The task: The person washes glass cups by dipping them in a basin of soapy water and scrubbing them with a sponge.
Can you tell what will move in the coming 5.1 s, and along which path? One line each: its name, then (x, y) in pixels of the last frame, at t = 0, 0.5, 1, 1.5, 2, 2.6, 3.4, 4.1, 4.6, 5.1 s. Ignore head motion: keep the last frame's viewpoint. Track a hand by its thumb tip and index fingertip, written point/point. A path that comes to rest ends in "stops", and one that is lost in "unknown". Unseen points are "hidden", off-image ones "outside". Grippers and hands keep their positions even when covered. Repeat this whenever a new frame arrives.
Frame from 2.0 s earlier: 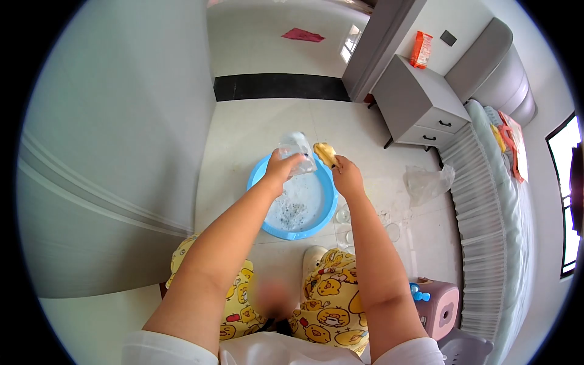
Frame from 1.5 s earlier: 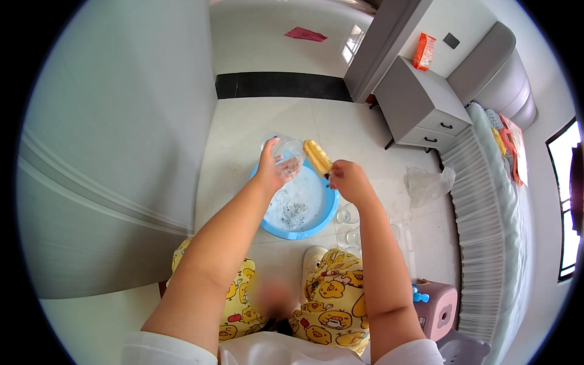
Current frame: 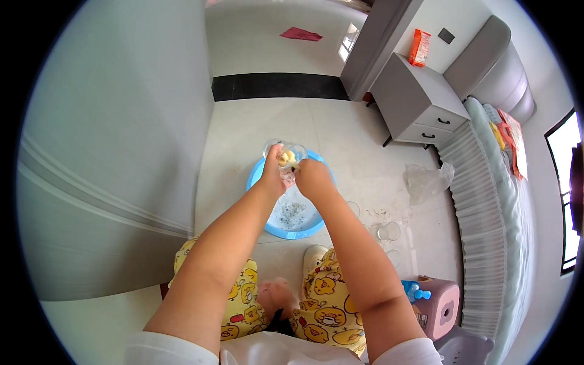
clear glass mug: (287, 155) (288, 155) (289, 154) (288, 152) (291, 154) (288, 150) (288, 143) (291, 144) (291, 148) (294, 149)
yellow sponge brush with green handle: (288, 160) (286, 165) (289, 166) (294, 160) (302, 155) (297, 149) (301, 145) (298, 154) (303, 152) (304, 150)
left hand: (278, 142)/(292, 152) (279, 144)/(290, 153) (281, 142)/(295, 152) (278, 140)/(293, 149) (289, 144)/(294, 155) (284, 139)/(292, 147) (281, 132)/(294, 143) (281, 131)/(291, 138) (285, 140)/(290, 145) (286, 139)/(292, 146)
right hand: (298, 173)/(300, 175) (296, 181)/(298, 185) (301, 180)/(302, 183) (309, 177)/(310, 180) (315, 163)/(317, 175) (303, 159)/(304, 166) (313, 156)/(316, 167) (306, 168)/(311, 178) (312, 166)/(314, 177) (318, 166)/(319, 171)

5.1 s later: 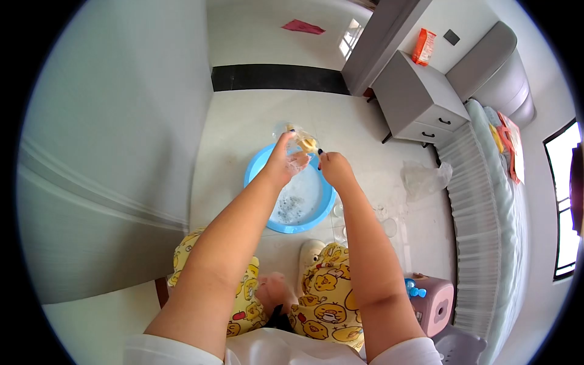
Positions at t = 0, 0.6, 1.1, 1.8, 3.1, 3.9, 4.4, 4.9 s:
clear glass mug: (297, 142) (295, 143) (297, 141) (293, 144) (290, 147) (296, 126) (273, 160) (280, 200)
yellow sponge brush with green handle: (308, 144) (307, 149) (307, 148) (294, 149) (292, 155) (324, 158) (317, 162) (305, 180)
left hand: (290, 132)/(295, 140) (289, 131)/(298, 138) (292, 132)/(301, 140) (289, 133)/(298, 140) (280, 131)/(293, 140) (307, 141)/(283, 118) (280, 172)/(262, 152) (279, 214)/(271, 192)
right hand: (321, 160)/(321, 166) (315, 161)/(316, 171) (319, 159)/(316, 169) (304, 155)/(303, 167) (308, 165)/(311, 172) (334, 175)/(337, 179) (328, 181)/(332, 184) (308, 201)/(309, 197)

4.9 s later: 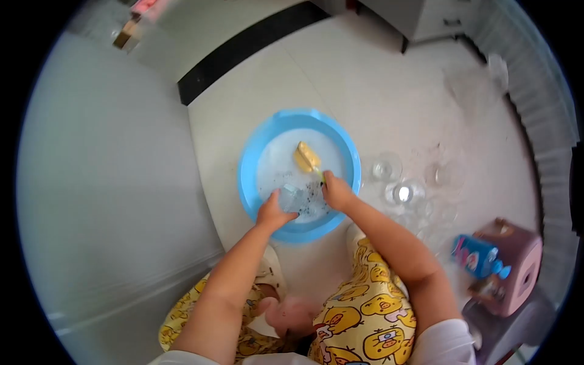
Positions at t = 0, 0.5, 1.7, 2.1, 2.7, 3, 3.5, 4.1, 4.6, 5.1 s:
clear glass mug: (291, 198) (289, 191) (295, 196) (296, 195) (294, 198) (296, 195) (297, 176) (280, 184) (276, 182) (281, 185)
yellow sponge brush with green handle: (309, 160) (322, 156) (322, 162) (323, 162) (324, 161) (324, 159) stops
left hand: (295, 216)/(278, 192) (297, 205)/(279, 184) (287, 200)/(285, 193) (290, 199)/(291, 193) (290, 206)/(292, 197) (290, 202)/(291, 185) (281, 187)/(286, 165) (278, 194)/(274, 182) (275, 195)/(270, 185) (279, 196)/(275, 187)
right hand: (325, 187)/(325, 179) (323, 194)/(324, 190) (325, 199)/(325, 195) stops

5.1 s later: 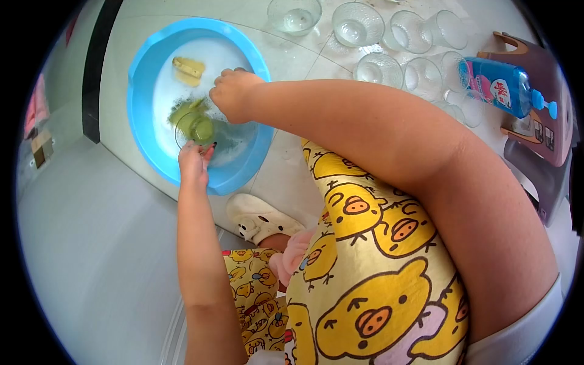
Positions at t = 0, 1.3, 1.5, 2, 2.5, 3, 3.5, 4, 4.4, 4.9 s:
clear glass mug: (195, 131) (189, 131) (189, 130) (176, 121) (184, 135) (196, 133) (199, 130) (148, 127) (159, 125) (176, 114)
yellow sponge brush with green handle: (191, 71) (182, 86) (184, 83) (182, 87) (180, 87) (177, 86) stops
left hand: (199, 146)/(194, 138) (191, 152)/(189, 140) (193, 148)/(177, 127) (172, 147)/(161, 122) (186, 150)/(174, 139) (196, 149)/(189, 134) (198, 149)/(188, 131) (143, 158)/(129, 138) (146, 160)/(135, 135) (168, 148)/(161, 124)
right hand: (233, 110)/(228, 101) (233, 112)/(230, 103) (232, 112)/(229, 103) (219, 131)/(226, 110) (233, 121)/(232, 112) (231, 121)/(231, 112) (228, 123)/(229, 110) (220, 138)/(219, 112) (208, 145)/(205, 107) (212, 130)/(221, 112)

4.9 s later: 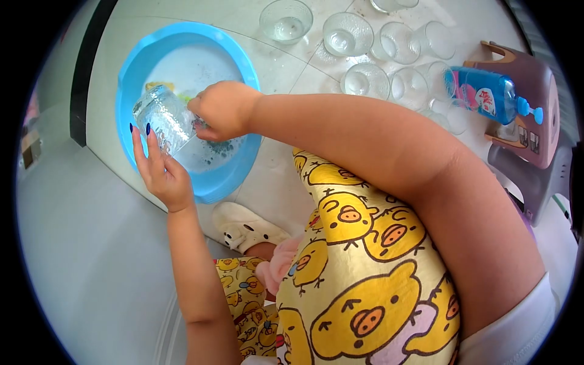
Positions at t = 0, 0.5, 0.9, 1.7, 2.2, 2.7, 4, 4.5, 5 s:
clear glass mug: (165, 120) (168, 101) outside (299, 78) (300, 75) (309, 66) stops
clear glass tumbler: (394, 4) (394, 4) (394, 4) (394, 4) (394, 4) outside (225, 81) (197, 147) (188, 150)
left hand: (157, 154)/(150, 129) (156, 137)/(135, 119) (195, 136)/(177, 123) (207, 135)/(195, 124) (207, 136)/(195, 126) (207, 136)/(195, 126) (225, 120)/(167, 92) (216, 153)/(163, 141) (203, 157)/(159, 155)
right hand: (201, 137)/(210, 119) (187, 75)/(209, 83) outside/(333, 18) (316, 68)/(332, 71) (315, 69)/(330, 70) outside (235, 110)/(188, 21) (197, 114)/(187, 81) (218, 120)/(220, 100)

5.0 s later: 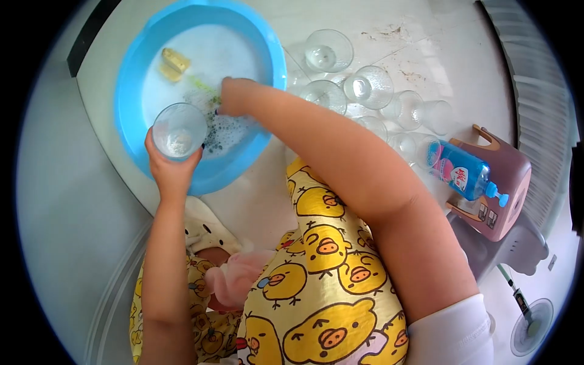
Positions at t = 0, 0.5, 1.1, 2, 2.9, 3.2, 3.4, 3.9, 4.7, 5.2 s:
yellow sponge brush with green handle: (182, 70) (188, 75) (196, 80) (183, 126) (205, 58) (202, 67) (203, 75) (198, 70) (198, 64) (199, 71)
clear glass tumbler: (180, 131) (174, 130) (176, 131) (180, 132) (185, 129) (189, 123) (195, 127) (202, 110) (173, 112) (199, 127)
left hand: (197, 146)/(154, 125) (195, 142)/(154, 126) (193, 145)/(153, 124) (196, 147)/(158, 121) (195, 146)/(167, 115) (188, 143)/(173, 106) (192, 146)/(184, 106) (212, 138)/(189, 105) (156, 132)/(157, 90) (184, 153)/(184, 106)
right hand: (224, 115)/(232, 95) (222, 111)/(223, 112) (277, 54)/(272, 60) (220, 113)/(219, 111) (248, 40)/(266, 43) (237, 84)/(238, 85) (242, 88)/(240, 84) (235, 80)/(239, 80) (237, 71)/(240, 76) (234, 78)/(239, 81)

